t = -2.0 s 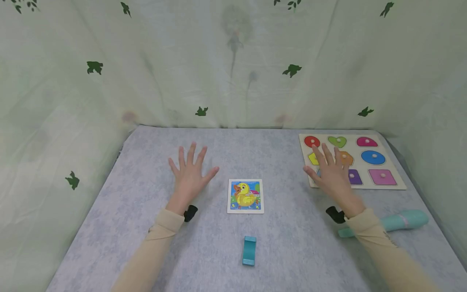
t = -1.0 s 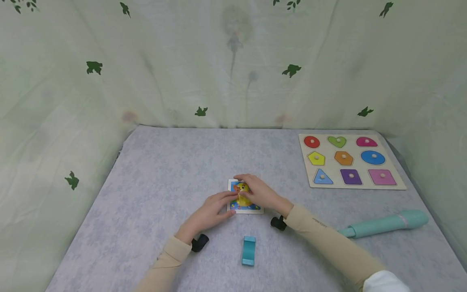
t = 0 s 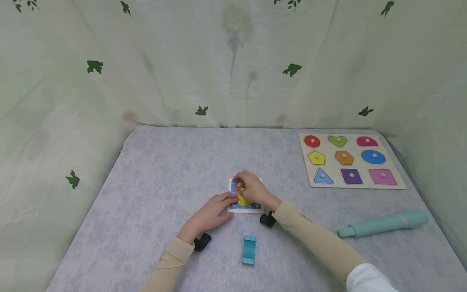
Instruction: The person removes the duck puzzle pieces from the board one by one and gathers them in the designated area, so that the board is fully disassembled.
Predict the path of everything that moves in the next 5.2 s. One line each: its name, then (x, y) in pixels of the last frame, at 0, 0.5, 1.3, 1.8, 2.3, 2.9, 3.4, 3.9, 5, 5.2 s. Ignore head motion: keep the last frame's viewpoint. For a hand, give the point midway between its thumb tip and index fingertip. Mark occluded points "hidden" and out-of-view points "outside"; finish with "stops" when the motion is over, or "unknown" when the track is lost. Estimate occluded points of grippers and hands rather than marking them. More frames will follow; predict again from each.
blue puzzle piece with orange beak: (236, 186) (235, 185) (257, 180) (269, 181) (269, 182) hidden hidden hidden (269, 182) (269, 182)
duck head puzzle piece: (244, 187) (244, 187) (244, 187) (244, 187) (244, 187) (246, 186) (245, 186) (245, 186) (276, 178) (282, 180)
right hand: (229, 187) (228, 186) (250, 176) (263, 176) (260, 179) (240, 185) (238, 188) (237, 184) (268, 172) (275, 175)

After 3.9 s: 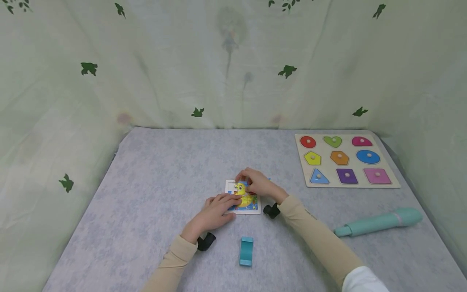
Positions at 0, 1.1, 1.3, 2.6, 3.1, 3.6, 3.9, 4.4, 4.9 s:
duck head puzzle piece: (242, 187) (273, 179) (278, 180) hidden (279, 182) stops
blue puzzle piece with green tree: (253, 187) (253, 187) (253, 187) (253, 187) (252, 187) (251, 186) (250, 185) (261, 181) (287, 181)
right hand: (234, 185) (264, 173) (272, 175) (246, 190) (246, 191) (243, 185) (241, 185) (251, 179) (278, 179)

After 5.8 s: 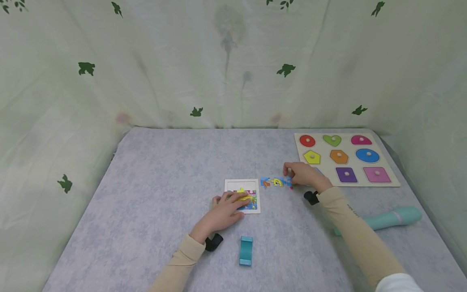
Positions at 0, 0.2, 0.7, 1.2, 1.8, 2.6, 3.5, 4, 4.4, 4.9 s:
pink and yellow duck tail puzzle piece: (252, 194) (252, 194) (252, 194) (251, 194) (251, 192) (287, 193) (290, 192) stops
right hand: (281, 179) (273, 180) (248, 191) (245, 193) (242, 193) (279, 189) (282, 192) (248, 192) (237, 194) (236, 194)

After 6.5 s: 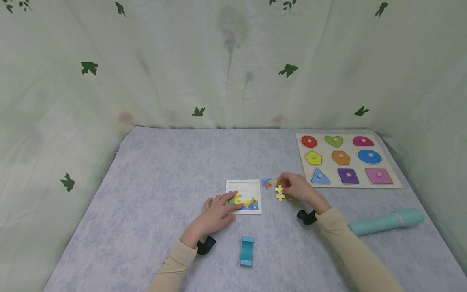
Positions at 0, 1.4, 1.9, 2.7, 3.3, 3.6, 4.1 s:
blue puzzle piece with yellow duck chest: (233, 195) (233, 195) (233, 195) (244, 193) (267, 193) stops
right hand: (273, 188) (234, 192) (229, 193) (237, 187) (260, 188) (259, 191) (258, 187)

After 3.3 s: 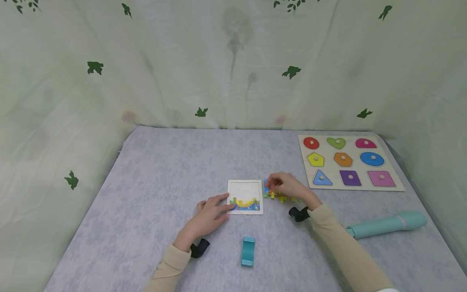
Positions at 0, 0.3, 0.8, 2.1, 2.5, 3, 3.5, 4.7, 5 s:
blue water corner puzzle piece: (255, 206) (255, 206) (255, 206) (254, 205) (254, 205) (255, 204) (287, 205) (296, 209) (296, 210)
left hand: (225, 210) (225, 210) (226, 210) (240, 214) stops
right hand: (262, 189) (261, 191) (260, 187) (247, 201) (247, 201) (248, 200) (277, 198) (287, 203) (262, 203)

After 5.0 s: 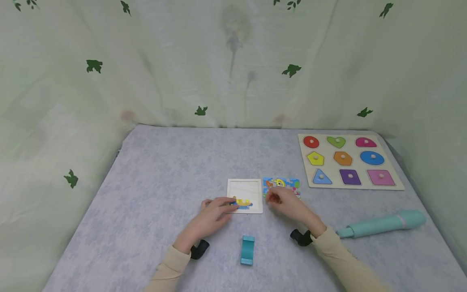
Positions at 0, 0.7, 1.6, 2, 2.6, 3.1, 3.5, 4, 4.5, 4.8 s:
duck belly and water puzzle piece: (244, 204) (243, 203) (273, 200) (282, 206) stops
blue and green corner puzzle piece: (234, 204) (234, 204) (234, 204) (234, 204) (234, 204) (234, 204) (234, 204) (234, 203) (247, 200) (264, 201)
right hand: (261, 202) (240, 202) (268, 197) (277, 202) (274, 203) (240, 200) (230, 201) (229, 200) (240, 195) (258, 197)

